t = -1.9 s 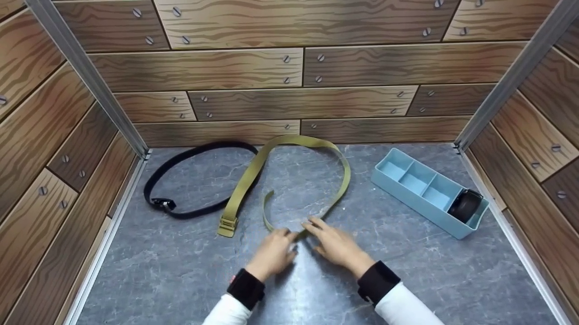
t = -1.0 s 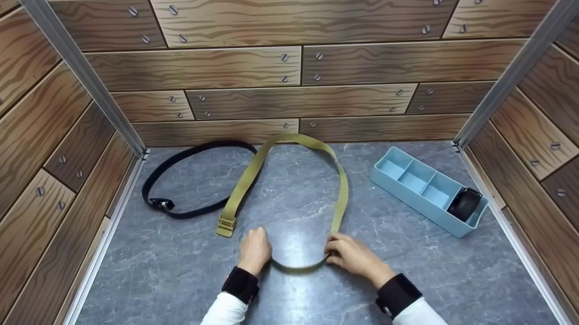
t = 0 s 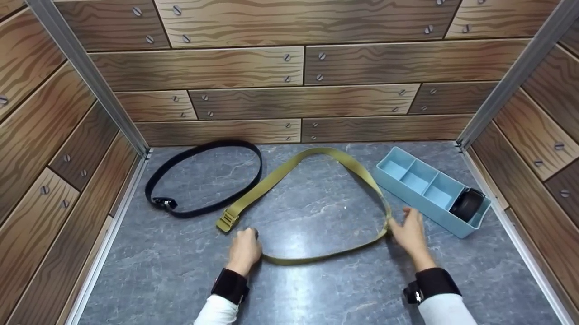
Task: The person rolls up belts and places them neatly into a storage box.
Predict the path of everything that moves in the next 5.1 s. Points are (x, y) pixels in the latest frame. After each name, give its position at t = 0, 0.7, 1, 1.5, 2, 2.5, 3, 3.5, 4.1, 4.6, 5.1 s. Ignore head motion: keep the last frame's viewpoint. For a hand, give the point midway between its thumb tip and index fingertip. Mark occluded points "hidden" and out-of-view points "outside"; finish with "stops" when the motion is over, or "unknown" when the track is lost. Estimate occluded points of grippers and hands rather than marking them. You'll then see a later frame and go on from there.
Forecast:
olive green canvas belt: (348, 161) (350, 166) (357, 164) (361, 169) (362, 169) (361, 168) (362, 167) (362, 168) (360, 166) (373, 180) (389, 189)
left hand: (265, 243) (281, 248) (279, 246) (266, 240) (268, 241) (283, 242) (296, 247) (300, 238) (295, 252) (266, 242) (265, 241)
right hand: (397, 219) (390, 216) (392, 217) (404, 219) (401, 210) (339, 237) (311, 255) (315, 259) (341, 230) (389, 229) (384, 228)

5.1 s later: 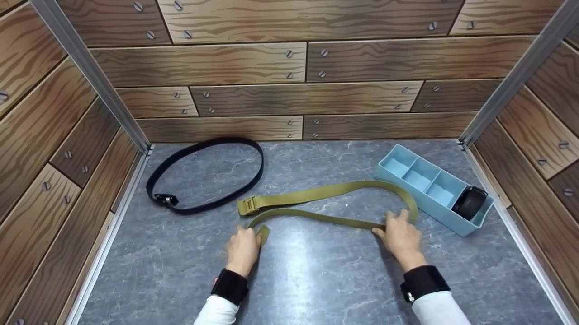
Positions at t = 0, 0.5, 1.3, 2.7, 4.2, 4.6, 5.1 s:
left hand: (267, 238) (297, 248) (299, 239) stops
right hand: (385, 226) (315, 248) (312, 249) (305, 244) (312, 245) stops

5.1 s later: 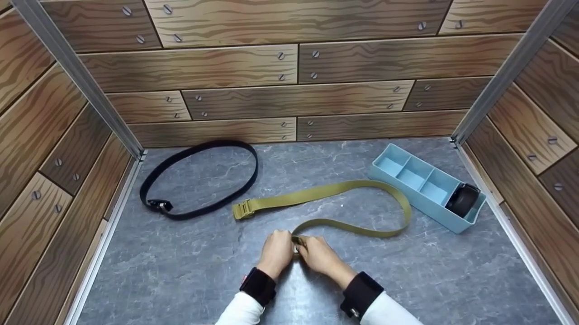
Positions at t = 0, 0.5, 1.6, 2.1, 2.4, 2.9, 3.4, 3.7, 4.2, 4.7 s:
olive green canvas belt: (385, 187) (383, 186) (380, 189) (379, 189) (378, 190) (376, 190) (374, 192) (373, 192) (370, 192) (367, 194)

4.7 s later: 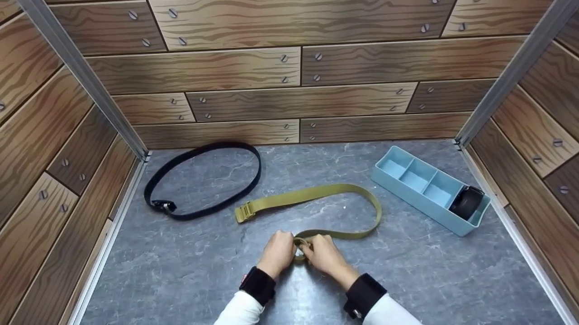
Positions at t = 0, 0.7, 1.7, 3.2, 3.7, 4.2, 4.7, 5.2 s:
olive green canvas belt: (370, 196) (367, 196) (361, 196) (347, 191) (347, 190) (344, 191) (340, 192) (330, 203)

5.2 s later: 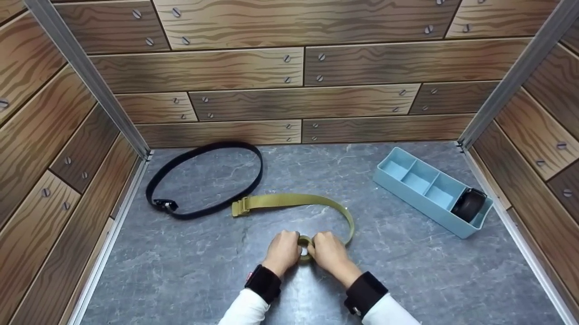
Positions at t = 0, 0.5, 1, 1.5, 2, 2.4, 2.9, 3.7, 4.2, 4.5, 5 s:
olive green canvas belt: (332, 204) (329, 201) (338, 240) (334, 234) (334, 237) (331, 234) (334, 229) (333, 235) (330, 236) (328, 236) (326, 234)
left hand: (305, 248) (298, 248) (281, 248) (265, 245) (264, 243) (276, 246) (293, 247) (296, 248) stops
right hand: (321, 250) (327, 245) (358, 242) (366, 236) (374, 245) (357, 243) (307, 251) (308, 249) (312, 252) (310, 249) (312, 246)

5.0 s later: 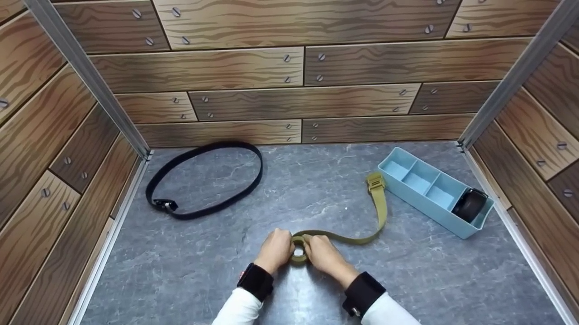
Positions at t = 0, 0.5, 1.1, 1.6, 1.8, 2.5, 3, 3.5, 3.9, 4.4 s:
olive green canvas belt: (326, 234) (323, 233) (321, 233) (318, 231) (314, 228) (304, 228) (298, 232) (298, 237) (299, 240) (301, 241)

